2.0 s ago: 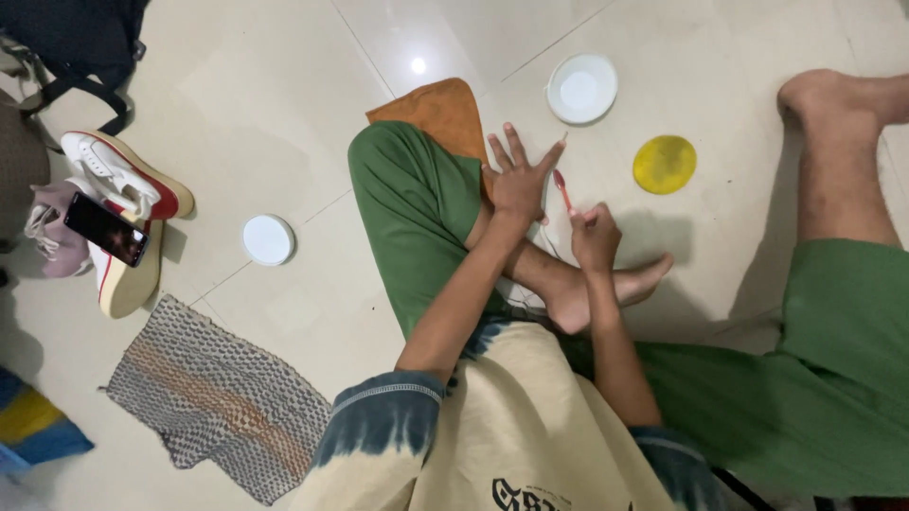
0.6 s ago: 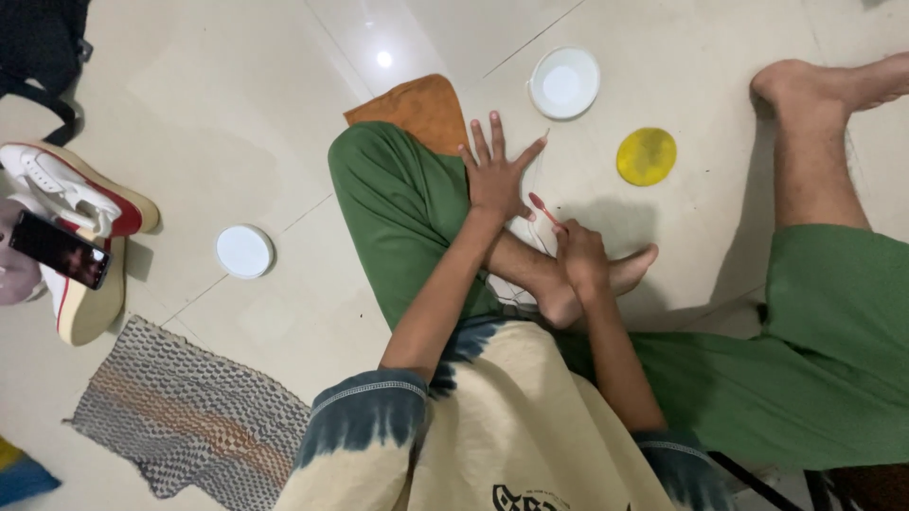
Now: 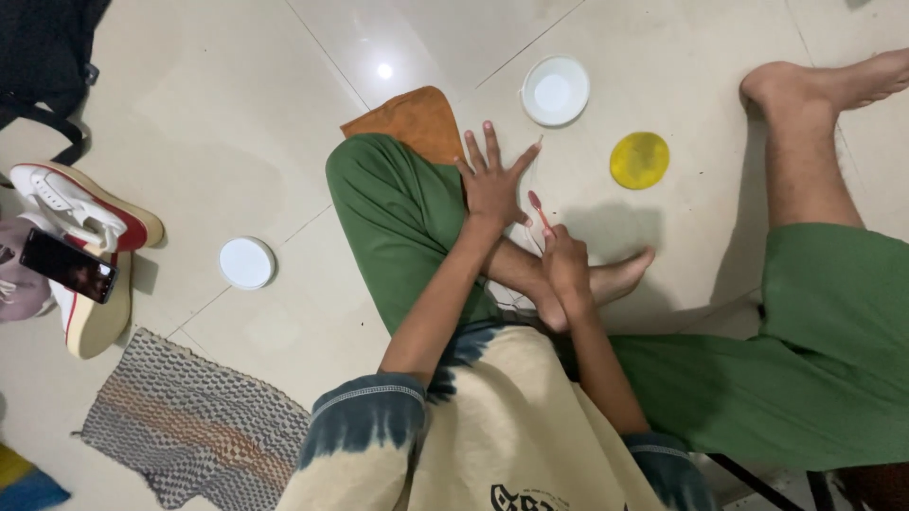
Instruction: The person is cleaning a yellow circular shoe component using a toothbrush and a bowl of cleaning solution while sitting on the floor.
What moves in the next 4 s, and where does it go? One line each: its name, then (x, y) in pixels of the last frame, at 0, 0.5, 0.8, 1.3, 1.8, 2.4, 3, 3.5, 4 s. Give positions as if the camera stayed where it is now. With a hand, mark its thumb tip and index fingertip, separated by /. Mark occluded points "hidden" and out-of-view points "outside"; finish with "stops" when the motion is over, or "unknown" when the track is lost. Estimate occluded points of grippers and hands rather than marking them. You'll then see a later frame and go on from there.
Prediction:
red toothbrush: (544, 220) (543, 196) (543, 203) (544, 217) (549, 211) (551, 210) (554, 213) (544, 209) (554, 210)
right hand: (549, 227)/(550, 236) (549, 205)/(548, 215) (551, 212)/(548, 221) (552, 221)/(551, 229) (560, 215)/(560, 225) (563, 216)/(567, 225) (570, 217)/(574, 226) (554, 212)/(562, 223) (564, 216)/(570, 226)

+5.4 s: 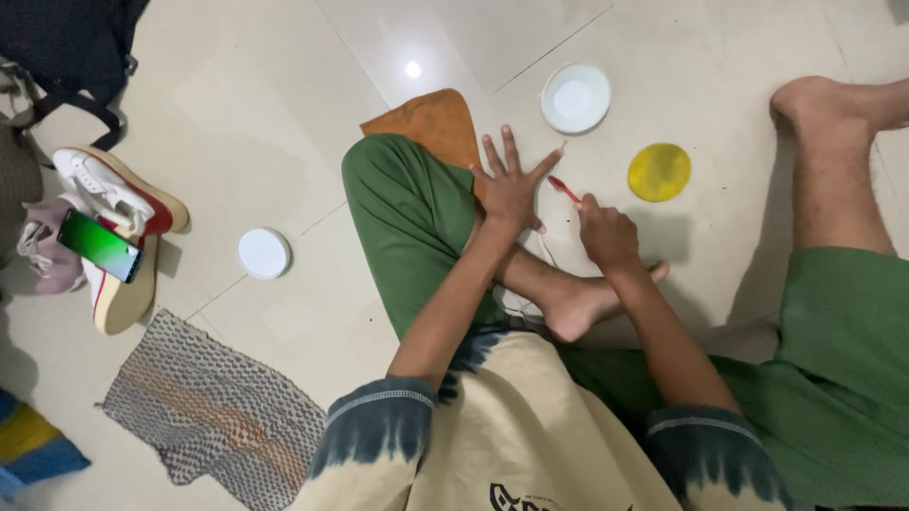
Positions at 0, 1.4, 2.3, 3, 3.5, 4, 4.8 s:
red toothbrush: (572, 196) (567, 209) (569, 210) (561, 228) (565, 226) (568, 210) (577, 205)
right hand: (579, 206)/(589, 215) (576, 217)/(585, 227) (577, 220)/(585, 227) (568, 234)/(574, 243) (579, 232)/(584, 238) (582, 217)/(587, 224) (597, 215)/(598, 222)

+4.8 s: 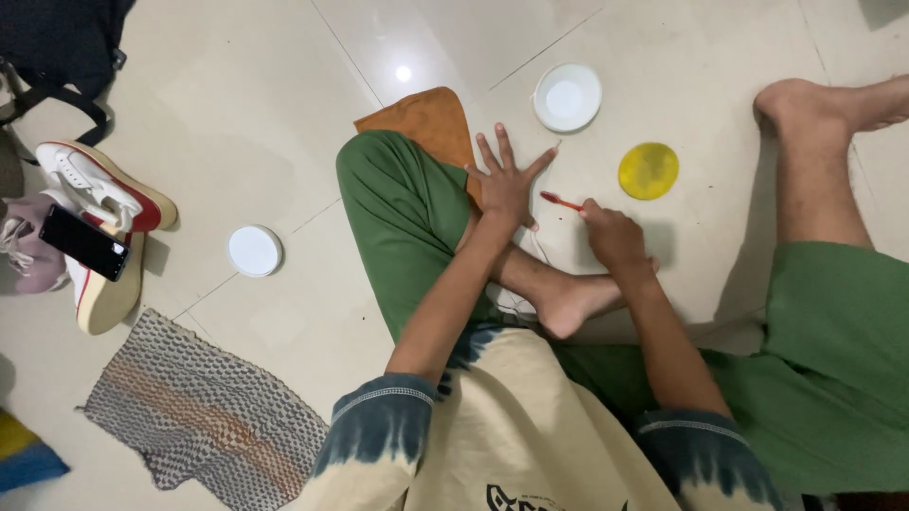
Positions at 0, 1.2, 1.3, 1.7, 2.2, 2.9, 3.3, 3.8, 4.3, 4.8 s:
red toothbrush: (570, 204) (562, 209) (563, 205) (571, 185) (602, 102) (583, 209) (566, 212) (566, 205) (561, 191) (557, 192)
left hand: (533, 230)/(556, 146) (532, 228)/(557, 145) (533, 228)/(557, 145) (534, 229)/(557, 145) (534, 229)/(557, 146) (542, 223)/(551, 153) (540, 191)/(552, 150) (542, 196)/(551, 151) (542, 203)/(553, 147) (542, 203)/(552, 147)
right hand: (589, 214)/(590, 222) (580, 215)/(584, 225) (579, 212)/(583, 218) (586, 192)/(590, 201) (611, 121)/(611, 105) (586, 226)/(589, 206) (567, 231)/(572, 209) (565, 222)/(569, 199) (563, 210)/(565, 190) (563, 213)/(563, 190)

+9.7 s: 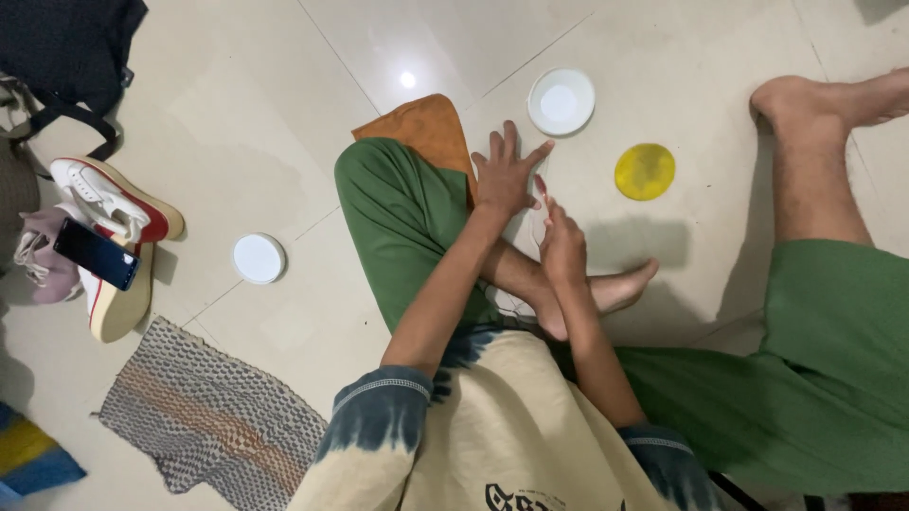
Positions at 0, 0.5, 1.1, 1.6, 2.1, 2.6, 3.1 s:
red toothbrush: (547, 199) (556, 180) (557, 183) (555, 185) (560, 177) stops
right hand: (546, 216)/(547, 196) (561, 203)/(561, 182) (567, 203)/(562, 182) (564, 203)/(559, 183) (568, 194)/(565, 177) (575, 202)/(566, 183) (584, 205)/(567, 176)

